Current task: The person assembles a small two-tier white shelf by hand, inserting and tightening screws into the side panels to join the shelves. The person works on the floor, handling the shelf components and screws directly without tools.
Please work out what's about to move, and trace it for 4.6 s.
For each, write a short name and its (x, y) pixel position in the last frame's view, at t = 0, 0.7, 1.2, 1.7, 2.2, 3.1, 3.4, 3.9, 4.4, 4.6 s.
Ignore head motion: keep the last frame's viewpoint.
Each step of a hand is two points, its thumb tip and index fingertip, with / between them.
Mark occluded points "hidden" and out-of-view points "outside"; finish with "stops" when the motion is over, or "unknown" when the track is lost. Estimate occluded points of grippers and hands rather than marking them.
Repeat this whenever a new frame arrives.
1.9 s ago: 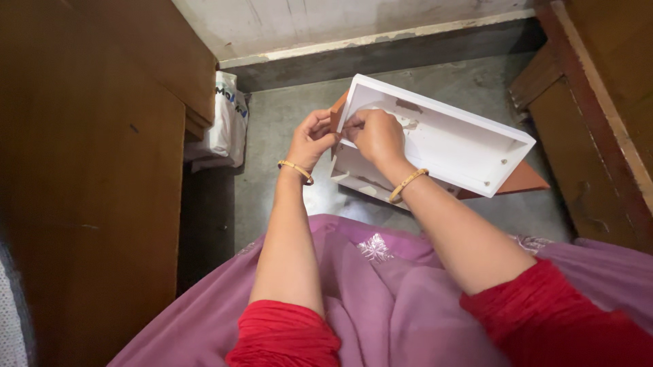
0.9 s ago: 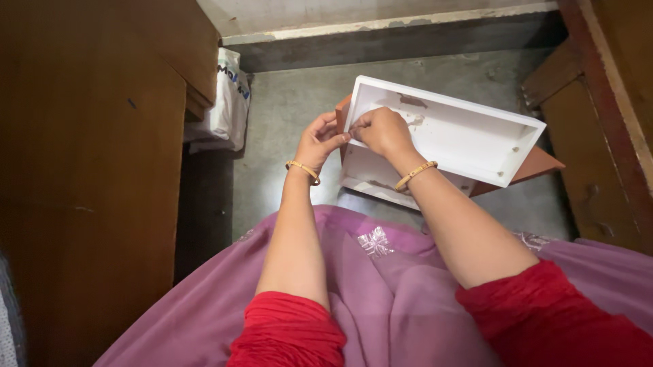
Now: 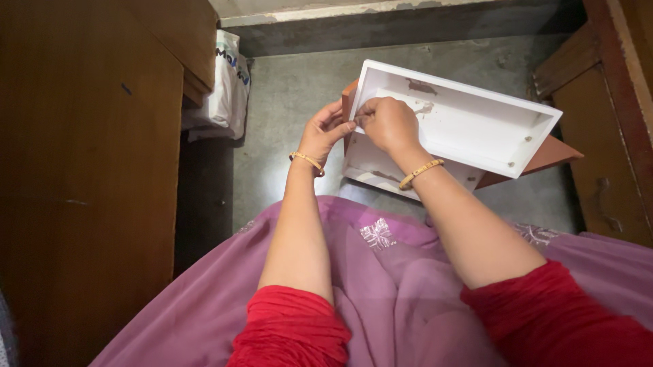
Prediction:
two-tier white shelf with brown side panels: (447, 135) (449, 133) (448, 134) (453, 133) (450, 134) (449, 132) (448, 126) (441, 110) (431, 101) (433, 100)
small metal screw: (357, 120) (358, 117) (359, 118) (358, 118) (358, 119) (359, 115) (360, 109) (360, 98) stops
left hand: (352, 127)/(348, 100) (354, 126)/(348, 98) (354, 125)/(349, 98) (355, 126)/(350, 99) (355, 126)/(349, 100) (355, 122)/(348, 97) (357, 114)/(351, 93) (354, 102)/(348, 87) stops
right hand: (359, 120)/(360, 118) (360, 121)/(362, 118) (361, 120)/(362, 117) (360, 123)/(364, 116) (365, 121)/(363, 116) (370, 116)/(364, 110) (375, 109)/(367, 103) (376, 93)/(368, 91) (368, 91)/(362, 90) (365, 95)/(363, 97)

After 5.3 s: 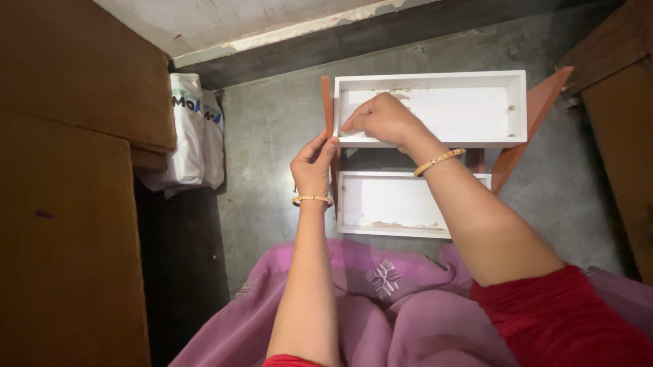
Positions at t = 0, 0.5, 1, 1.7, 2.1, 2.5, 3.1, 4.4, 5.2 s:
left hand: (335, 140)/(328, 131) (336, 139)/(327, 130) (336, 139)/(329, 131) (336, 140)/(329, 131) (337, 141)/(330, 131) (326, 141)/(332, 132) (327, 141)/(332, 135) (302, 203)/(300, 200) (293, 184)/(289, 183)
right hand: (354, 127)/(348, 128) (352, 129)/(350, 130) (353, 124)/(348, 126) (349, 134)/(351, 133) (351, 137)/(352, 135) (360, 119)/(356, 127) (351, 125)/(354, 125) (310, 202)/(311, 200) (294, 184)/(294, 180)

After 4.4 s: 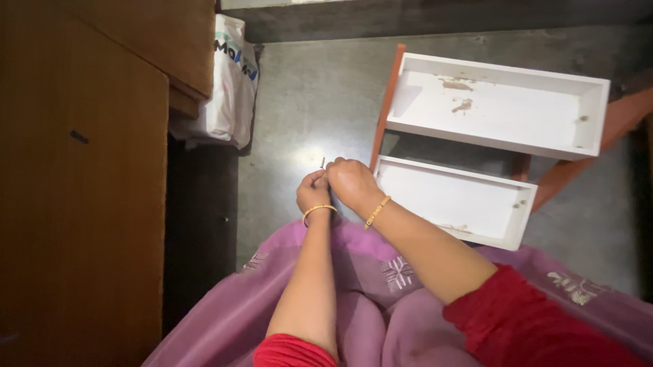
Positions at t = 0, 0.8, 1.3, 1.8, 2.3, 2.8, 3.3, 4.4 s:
left hand: (324, 176)/(321, 172) (322, 155)/(318, 152) (527, 119)/(528, 99) (515, 144)/(515, 127) (556, 116)/(551, 113) (570, 115)/(568, 107) (577, 110)/(564, 111) (569, 113)/(566, 110)
right hand: (336, 177)/(336, 174) (328, 154)/(329, 150) (631, 100)/outside (573, 125)/(587, 117) (569, 127)/(582, 116) (572, 131)/(584, 120) (577, 129)/(591, 122) (577, 131)/(592, 122)

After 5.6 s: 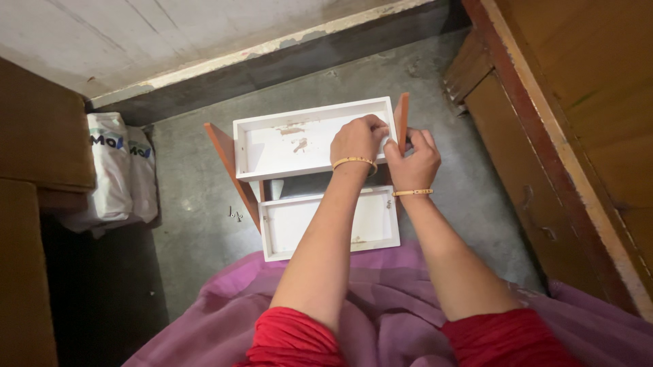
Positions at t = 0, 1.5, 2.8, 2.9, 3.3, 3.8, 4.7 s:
left hand: (386, 130)/(382, 130) (385, 130)/(383, 127) (386, 128)/(381, 127) (385, 127)/(379, 128) (387, 135)/(383, 125) (384, 127)/(378, 131) (340, 127)/(337, 132)

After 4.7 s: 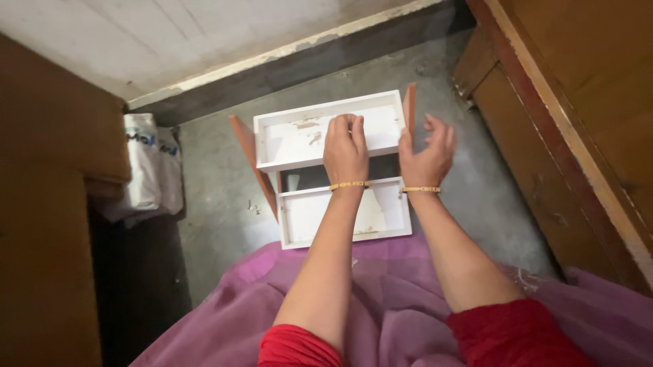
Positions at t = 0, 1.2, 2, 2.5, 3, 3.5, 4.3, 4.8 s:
left hand: (359, 119)/(355, 124) (253, 225)/(257, 226) (235, 199)/(243, 205) (358, 125)/(355, 131) (401, 135)/(385, 131) (397, 141)/(382, 143) (396, 139)/(392, 142) (402, 144)/(384, 143)
right hand: (403, 134)/(424, 118) (257, 233)/(250, 226) (257, 215)/(246, 203) (415, 124)/(417, 116) (401, 141)/(413, 138) (407, 139)/(415, 143) (412, 140)/(420, 147) (412, 140)/(420, 147)

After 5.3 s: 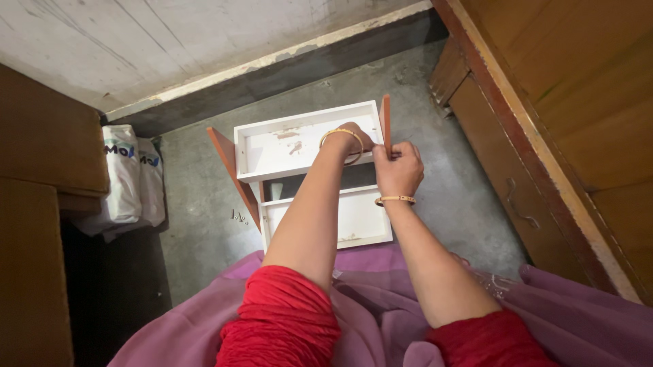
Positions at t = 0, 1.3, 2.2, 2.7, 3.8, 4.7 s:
left hand: (374, 149)/(357, 148) (373, 151)/(372, 149) (374, 151)/(368, 151) (376, 152)/(364, 152) (369, 138)/(366, 144) (369, 125)/(368, 147)

